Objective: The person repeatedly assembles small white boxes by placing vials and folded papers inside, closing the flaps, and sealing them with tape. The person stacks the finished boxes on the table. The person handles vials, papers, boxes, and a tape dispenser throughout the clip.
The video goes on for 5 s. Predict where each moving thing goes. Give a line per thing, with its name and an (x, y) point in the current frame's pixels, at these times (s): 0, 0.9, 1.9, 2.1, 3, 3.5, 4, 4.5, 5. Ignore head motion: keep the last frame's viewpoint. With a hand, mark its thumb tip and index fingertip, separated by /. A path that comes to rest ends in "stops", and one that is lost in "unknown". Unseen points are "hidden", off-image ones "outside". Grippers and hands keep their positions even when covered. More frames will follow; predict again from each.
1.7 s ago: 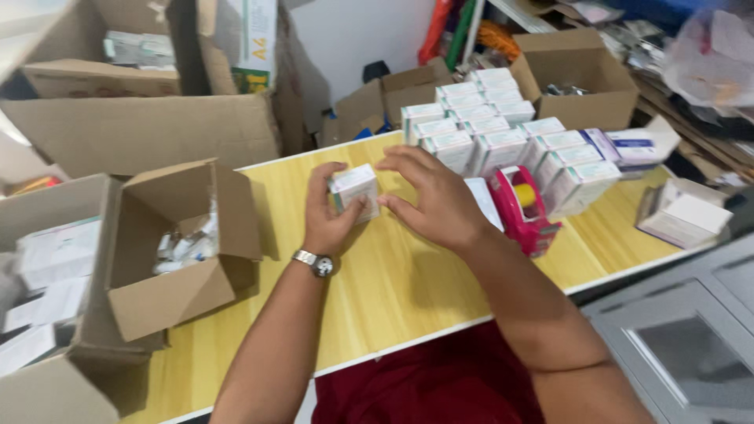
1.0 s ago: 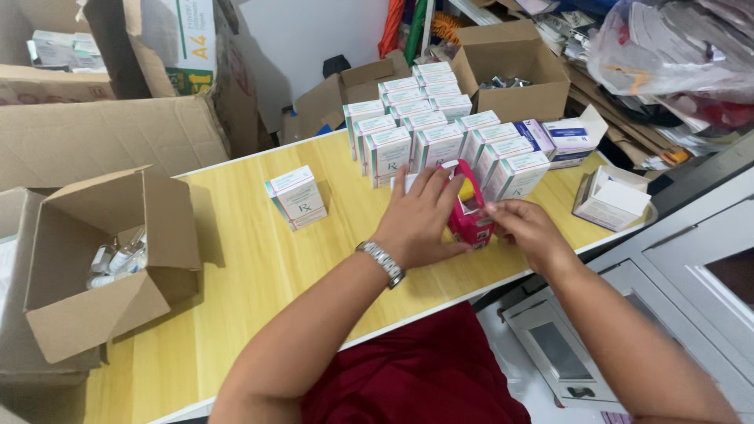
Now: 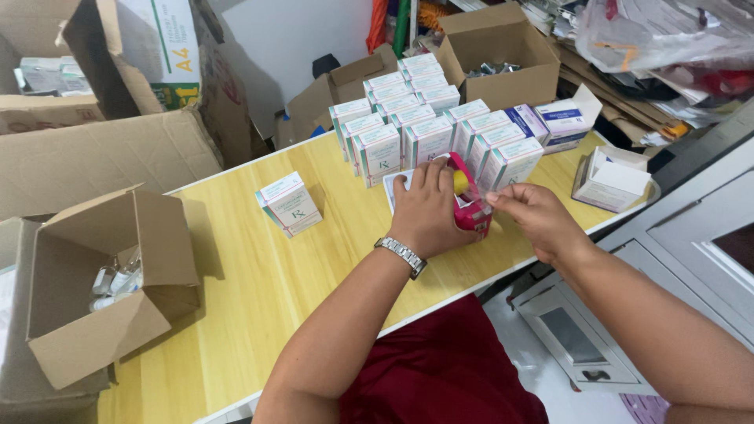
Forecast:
left hand: (481, 239)/(446, 169) (480, 239)/(448, 173) (474, 243)/(451, 173) (462, 251)/(452, 174) (273, 211)/(266, 192) stops
right hand: (493, 197)/(492, 204) (496, 225)/(492, 229) (490, 233)/(489, 234) (501, 232)/(500, 232) (270, 197)/(276, 192) (268, 202)/(271, 198) (261, 204)/(267, 196) (269, 204)/(271, 201) (268, 205)/(270, 202)

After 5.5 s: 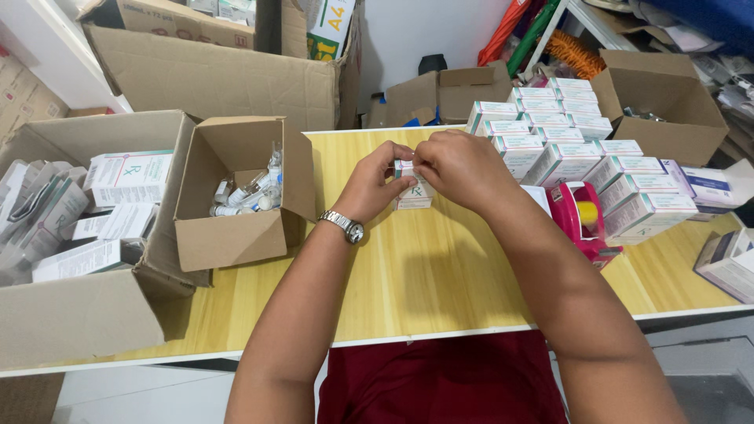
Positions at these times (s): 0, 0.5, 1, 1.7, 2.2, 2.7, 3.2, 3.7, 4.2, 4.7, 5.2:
white medicine box: (412, 185) (417, 180) (418, 180) (410, 174) (424, 156) (469, 99) (477, 115) (491, 103) stops
white medicine box: (130, 178) (130, 178) (130, 178) (130, 178) (130, 178) (130, 178) (130, 178) (130, 178) (130, 178) (132, 176) (186, 70)
left hand: (415, 182)/(409, 161) (417, 183)/(405, 149) (417, 180)/(403, 146) (416, 189)/(407, 153) (421, 200)/(399, 141) (413, 196)/(400, 140) (412, 194)/(400, 136) (408, 215)/(411, 170) (403, 217)/(413, 193) (399, 215)/(404, 190) (404, 184)/(395, 145)
right hand: (420, 169)/(425, 166) (417, 169)/(418, 154) (415, 160)/(420, 151) (420, 174)/(416, 148) (436, 154)/(426, 127) (485, 94)/(458, 74) (489, 91)/(474, 89) (340, 111)/(315, 102) (112, 194)/(94, 188) (151, 183)/(117, 150) (236, 83)/(170, 27)

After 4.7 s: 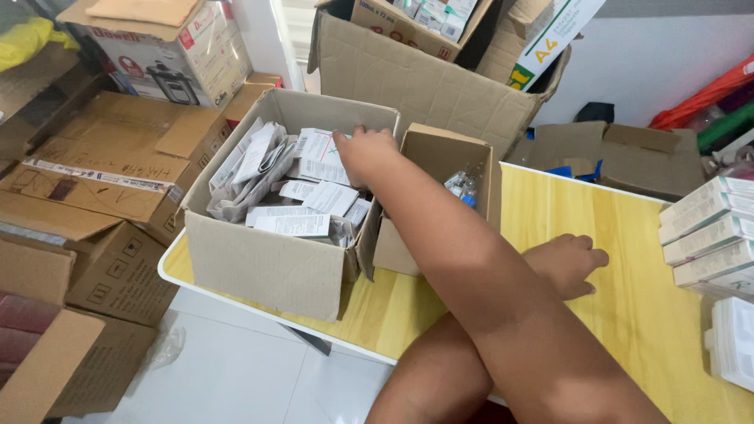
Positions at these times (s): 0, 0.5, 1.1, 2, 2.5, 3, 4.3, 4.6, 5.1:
white medicine box: (324, 154) (443, 85) (633, 226) (640, 257) (646, 267) (645, 259) (659, 262) (682, 261) (682, 261)
white plastic tray: (736, 342) (736, 342) (736, 342) (736, 342) (736, 342) (736, 342) hidden outside outside
stack of white plastic trays: (730, 347) (730, 347) (730, 347) (730, 347) (730, 347) (730, 347) (730, 347) (730, 347) (728, 370)
left hand: (586, 293)/(599, 267) (611, 264)/(616, 217) (664, 280)/(651, 188) (650, 285)/(662, 233) (649, 296)/(672, 242) (643, 275)/(645, 246) (640, 286)/(675, 235) (696, 304)/(695, 256) (741, 423)/outside
right hand: (353, 172)/(337, 134) (511, 117)/(490, 53) (647, 276)/(676, 226) (697, 266)/(733, 234) (693, 265)/(701, 262) (686, 269)/(702, 259) outside outside (747, 398)/(737, 387)

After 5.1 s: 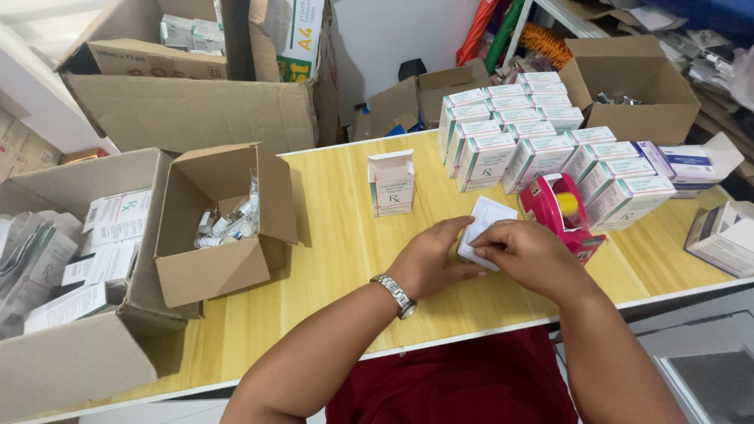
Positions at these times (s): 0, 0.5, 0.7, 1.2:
white plastic tray: (488, 228) (510, 195) (448, 242) (346, 273)
stack of white plastic trays: (484, 237) (479, 234) (484, 220) (484, 220)
left hand: (480, 275)/(472, 219) (467, 253)/(458, 202) (393, 206)/(400, 202) (380, 201)/(383, 192)
right hand: (479, 254)/(476, 248) (496, 227)/(503, 221) (443, 282)/(444, 272) (321, 229)/(327, 214)

